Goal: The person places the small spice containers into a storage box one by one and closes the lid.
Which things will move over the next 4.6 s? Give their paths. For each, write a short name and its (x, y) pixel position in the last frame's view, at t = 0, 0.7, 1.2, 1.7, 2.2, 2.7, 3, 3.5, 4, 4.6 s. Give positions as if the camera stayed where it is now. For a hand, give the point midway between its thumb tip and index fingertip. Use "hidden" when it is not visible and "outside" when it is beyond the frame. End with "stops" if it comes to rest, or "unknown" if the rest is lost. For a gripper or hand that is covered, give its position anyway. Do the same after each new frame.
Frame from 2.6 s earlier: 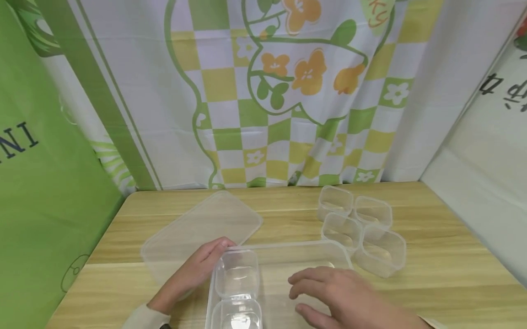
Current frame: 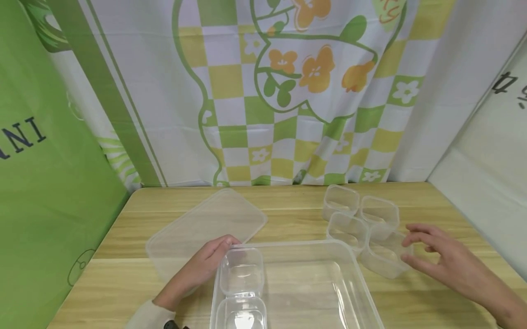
small clear plastic container: (387, 252) (387, 252) (387, 252) (387, 251) (387, 252) (391, 252) (394, 247) (397, 241) (390, 239) (377, 237)
right hand: (405, 251) (404, 259) (407, 263) (408, 263) (409, 264) (413, 264) (418, 262) (422, 259) (418, 260) (403, 261)

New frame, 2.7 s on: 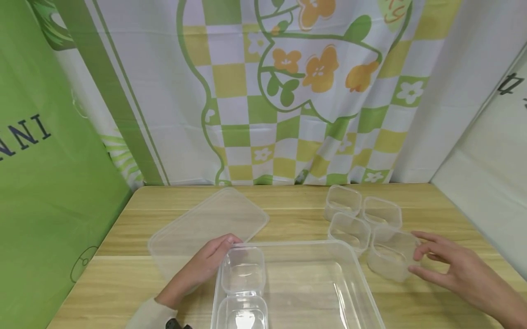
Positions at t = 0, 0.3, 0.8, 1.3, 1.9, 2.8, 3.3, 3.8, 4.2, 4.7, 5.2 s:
small clear plastic container: (394, 253) (397, 248) (400, 242) (393, 240) (379, 238) (333, 264) (315, 270) (301, 271) (295, 271) (290, 269) (288, 269)
right hand: (416, 266) (421, 263) (424, 261) (420, 262) (406, 262) (361, 285) (339, 286) (327, 283) (319, 281) (312, 279) (309, 279)

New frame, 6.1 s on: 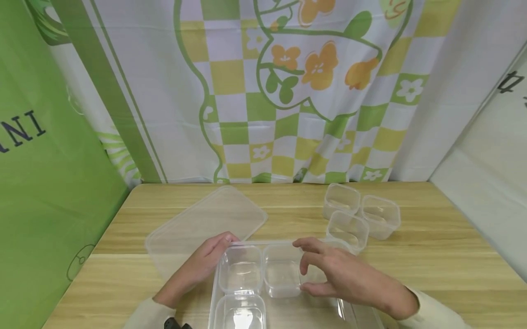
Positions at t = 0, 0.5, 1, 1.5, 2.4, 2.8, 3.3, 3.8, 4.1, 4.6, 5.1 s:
right hand: (306, 279) (306, 278) (306, 272) (335, 243) (391, 218) (399, 213) (395, 218) (395, 223) (395, 224) stops

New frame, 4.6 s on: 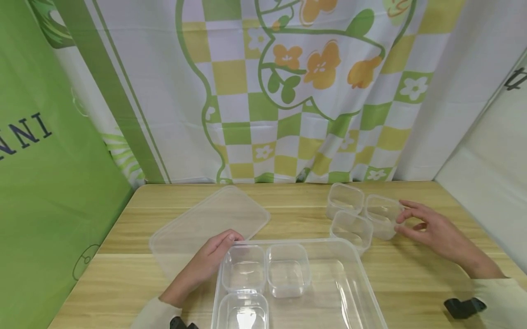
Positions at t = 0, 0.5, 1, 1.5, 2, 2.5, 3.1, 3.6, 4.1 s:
small clear plastic container: (384, 217) (384, 217) (384, 217) (388, 215) (399, 200) (400, 195) (388, 200) (370, 212) (354, 220)
right hand: (399, 227) (399, 228) (400, 227) (405, 224) (417, 213) (419, 211) (410, 219) (396, 231) (380, 243)

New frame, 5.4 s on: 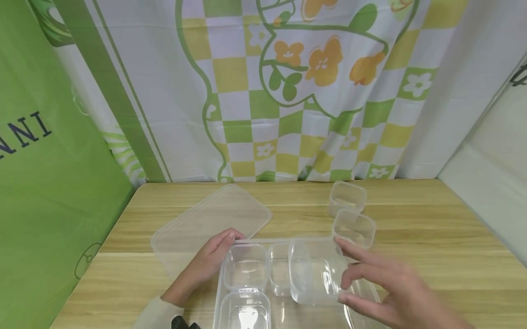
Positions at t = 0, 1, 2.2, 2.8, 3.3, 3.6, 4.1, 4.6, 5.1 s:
small clear plastic container: (317, 271) (307, 298) (298, 311) stops
right hand: (347, 293) outside outside outside unknown

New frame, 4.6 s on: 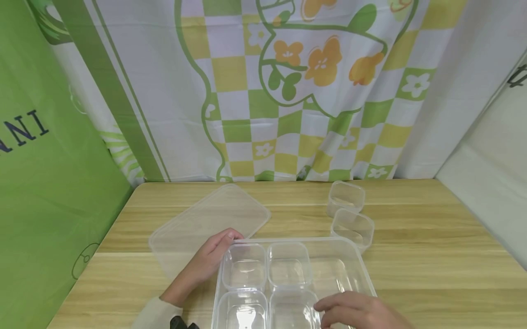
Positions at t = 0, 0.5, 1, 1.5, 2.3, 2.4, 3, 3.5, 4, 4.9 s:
right hand: (326, 328) (340, 291) (351, 255) (362, 232) (368, 237) (368, 239) (368, 243) stops

